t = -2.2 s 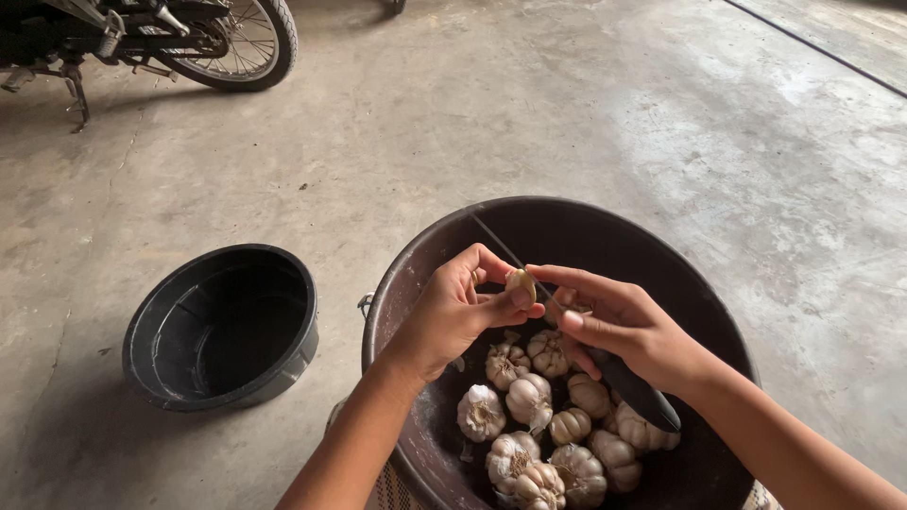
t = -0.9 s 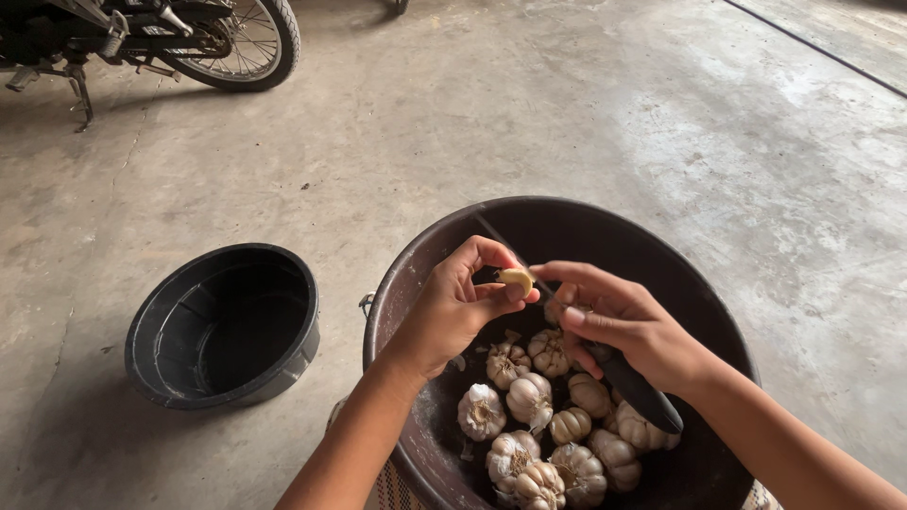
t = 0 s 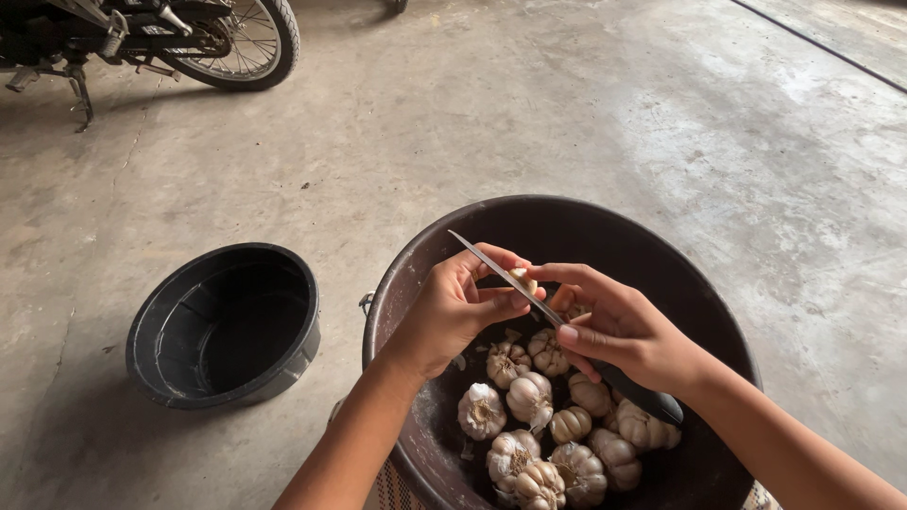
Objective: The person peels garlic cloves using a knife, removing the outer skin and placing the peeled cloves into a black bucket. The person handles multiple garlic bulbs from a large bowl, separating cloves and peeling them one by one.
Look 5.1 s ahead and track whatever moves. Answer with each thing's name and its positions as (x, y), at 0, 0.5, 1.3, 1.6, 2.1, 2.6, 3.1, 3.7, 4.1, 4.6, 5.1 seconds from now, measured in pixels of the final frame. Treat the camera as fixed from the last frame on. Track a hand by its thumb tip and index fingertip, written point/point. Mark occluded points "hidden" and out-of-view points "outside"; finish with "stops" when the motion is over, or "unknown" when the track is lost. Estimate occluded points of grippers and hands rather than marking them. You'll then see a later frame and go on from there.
black kitchen knife: (565, 327) (578, 325) (570, 324) (575, 320) (578, 319) (586, 315) (573, 326) (580, 317) (593, 314) (576, 327) (579, 315)
garlic clove: (523, 283) (522, 280) (526, 275) (527, 275) (526, 278) (520, 273) (524, 277) (515, 274) (513, 268) (516, 277) (519, 278)
left hand: (528, 298)/(523, 264) (527, 287)/(523, 270) (525, 284)/(523, 265) (527, 280)/(526, 267) (527, 276)/(525, 267) (526, 277)/(525, 260) (531, 290)/(528, 262) (525, 284)/(511, 266) (520, 279)/(510, 260) (524, 294)/(505, 264) (528, 296)/(509, 262)
right hand: (556, 330)/(527, 272) (565, 311)/(530, 270) (559, 325)/(531, 271) (566, 320)/(539, 264) (564, 314)/(535, 262) (570, 301)/(541, 259) (558, 316)/(531, 267) (563, 302)/(531, 262) (569, 285)/(564, 277) (560, 316)/(530, 265) (566, 302)/(530, 265)

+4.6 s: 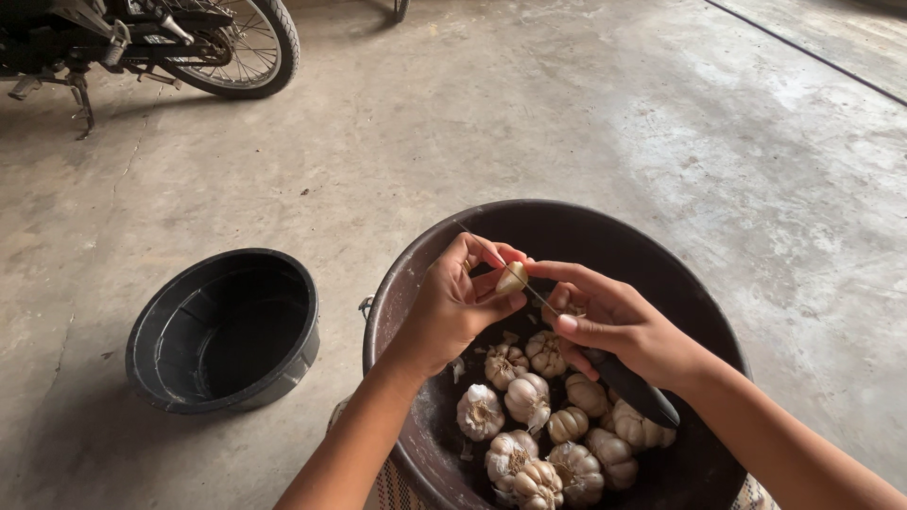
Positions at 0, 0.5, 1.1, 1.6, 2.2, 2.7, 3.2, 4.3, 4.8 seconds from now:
black kitchen knife: (571, 329) (574, 317) (580, 318) (580, 313) (554, 315) (491, 281) (558, 276) (570, 273) (560, 269)
garlic clove: (512, 279) (514, 281) (518, 279) (528, 284) (437, 310) (254, 361) (260, 347) (318, 379) (318, 379)
black plastic bucket: (222, 331) (222, 331) (222, 331) (222, 331) (222, 331) (222, 331) (222, 331) (337, 359) (317, 380)
left hand: (520, 296)/(501, 267) (523, 299)/(505, 265) (528, 291)/(512, 261) (524, 282)/(533, 272) (476, 257)/(472, 259) (344, 224)/(340, 226) (305, 307)/(310, 318) (413, 411)/(402, 393) (449, 142)/(446, 165)
right hand: (556, 318)/(526, 268) (561, 304)/(526, 268) (572, 305)/(535, 263) (570, 299)/(536, 265) (526, 286)/(519, 228) (462, 251)/(456, 211) (533, 240)/(519, 209) (544, 235)/(520, 213) (531, 239)/(522, 225)

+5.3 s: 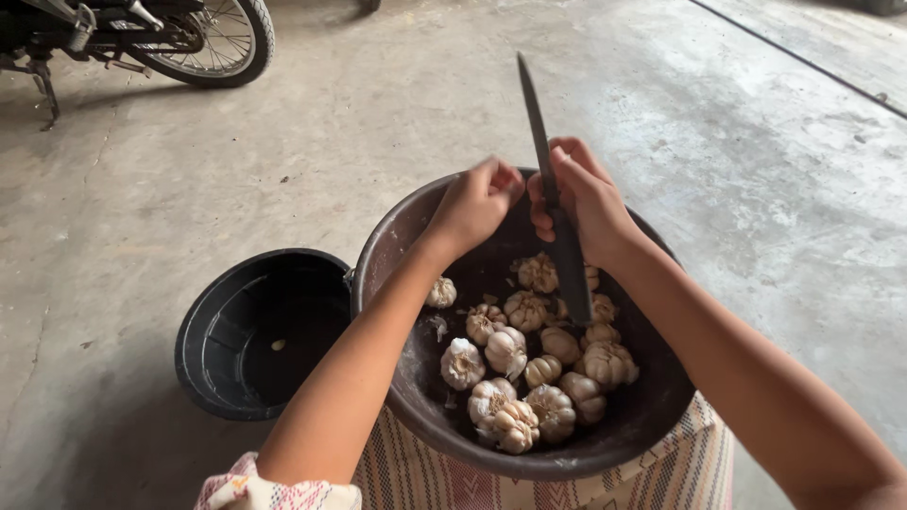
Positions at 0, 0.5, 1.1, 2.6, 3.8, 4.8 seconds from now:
black kitchen knife: (554, 198) (588, 218) (573, 227) (573, 244) (550, 254) (589, 221)
small garlic bulb: (439, 292) (481, 259) (518, 231) (441, 287) stops
garlic clove: hidden hidden hidden (522, 217) (501, 202) (493, 182)
left hand: (523, 182)/(518, 185) (449, 308)/(444, 284) (530, 199)/(523, 222) (524, 228)/(518, 217) (510, 209)/(498, 199) (484, 177)/(497, 176)
right hand: (558, 149)/(541, 151) (566, 178)/(563, 181) (540, 203)/(532, 225) (565, 185)/(521, 203) (539, 216)/(504, 201) (597, 178)/(563, 157)

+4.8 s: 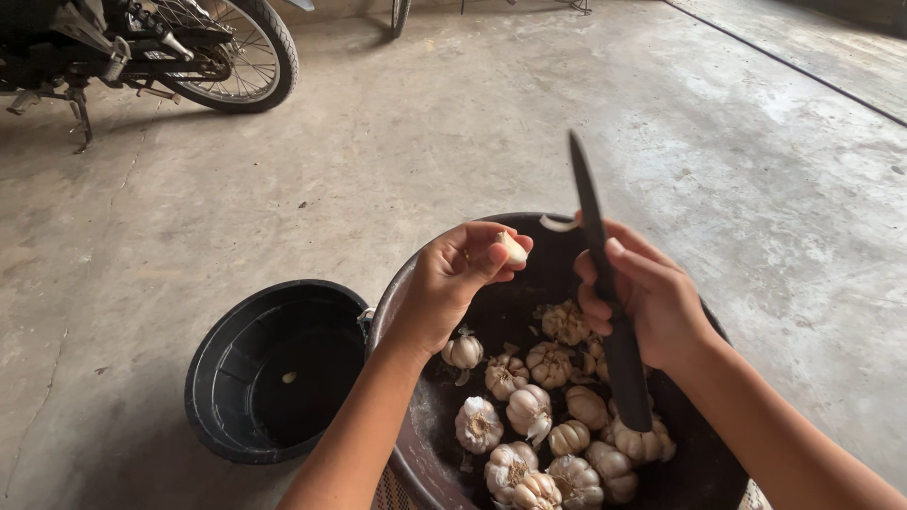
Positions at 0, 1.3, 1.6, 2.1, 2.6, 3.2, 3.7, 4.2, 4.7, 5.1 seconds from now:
black kitchen knife: (607, 286) (573, 311) (571, 310) (566, 315) (569, 318) (575, 310) (587, 309) (569, 318) (573, 312) (606, 290)
left hand: (503, 248)/(515, 243) (524, 266)/(521, 246) (528, 271)/(519, 249) (527, 271)/(509, 254) (526, 272)/(505, 251) (523, 272)/(497, 258) (512, 262)/(494, 244) (522, 275)/(493, 262) (517, 267)/(501, 250) (511, 261)/(514, 243)
right hand: (613, 245)/(578, 222) (561, 291)/(530, 247) (559, 291)/(529, 248) (552, 298)/(520, 254) (561, 294)/(523, 261) (584, 287)/(533, 248) (583, 282)/(543, 267) (559, 292)/(526, 259) (568, 282)/(532, 254) (605, 263)/(573, 230)

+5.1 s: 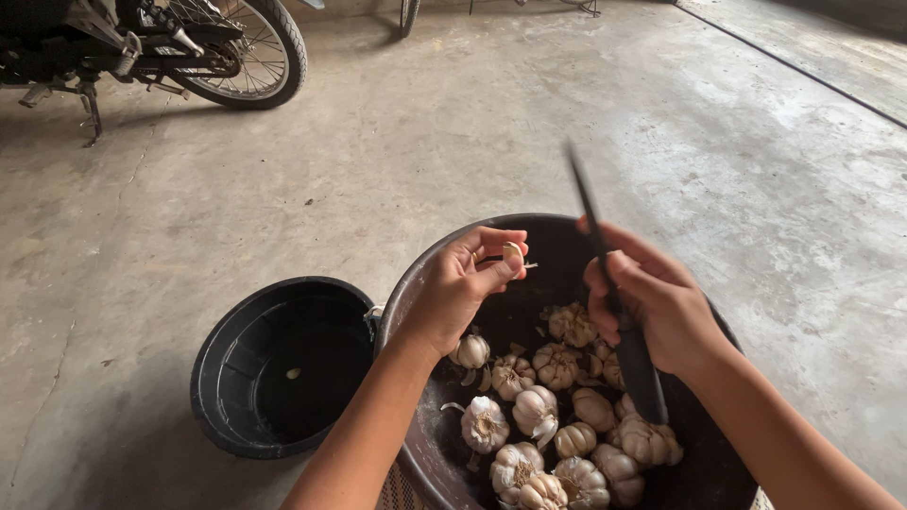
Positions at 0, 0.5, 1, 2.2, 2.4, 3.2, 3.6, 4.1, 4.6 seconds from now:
black kitchen knife: (615, 290) (576, 320) (570, 316) (576, 319) (578, 314) (594, 298) (609, 285) (575, 314) (581, 316)
garlic clove: (513, 256) (532, 272) (525, 266) stops
left hand: (520, 259)/(523, 242) (537, 279)/(532, 266) (532, 275)/(522, 265) (533, 275)/(528, 265) (532, 275)/(530, 259) (529, 273)/(529, 250) (533, 272)/(524, 249) (532, 271)/(530, 253) (534, 277)/(529, 256)
right hand: (615, 263)/(582, 230) (558, 304)/(533, 251) (556, 298)/(530, 254) (559, 295)/(534, 254) (565, 288)/(537, 253) (595, 270)/(561, 235) (615, 261)/(582, 219) (559, 305)/(544, 254) (563, 292)/(535, 259)

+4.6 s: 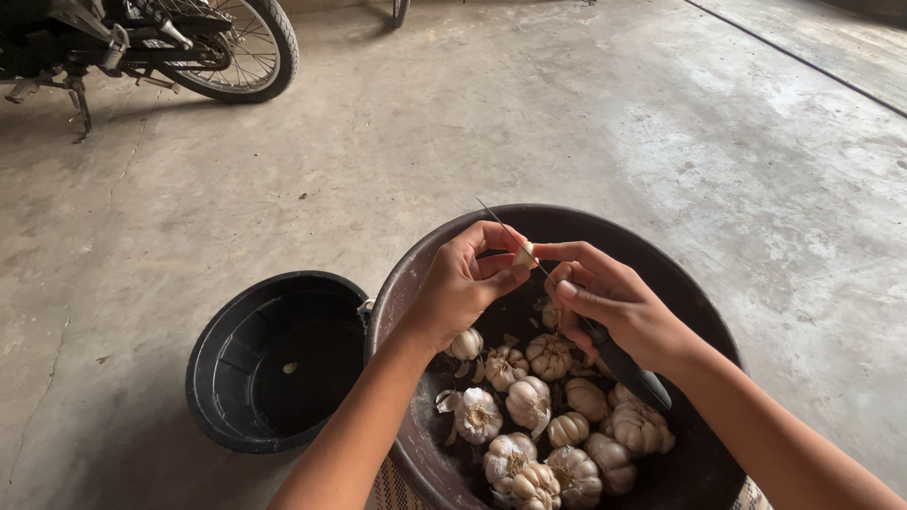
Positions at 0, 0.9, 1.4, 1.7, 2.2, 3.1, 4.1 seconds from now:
right hand: (558, 284)/(529, 251) (551, 286)/(529, 253) (571, 265)/(545, 245) (558, 285)/(527, 253) (565, 276)/(535, 246) (560, 285)/(544, 251) (553, 292)/(531, 248)

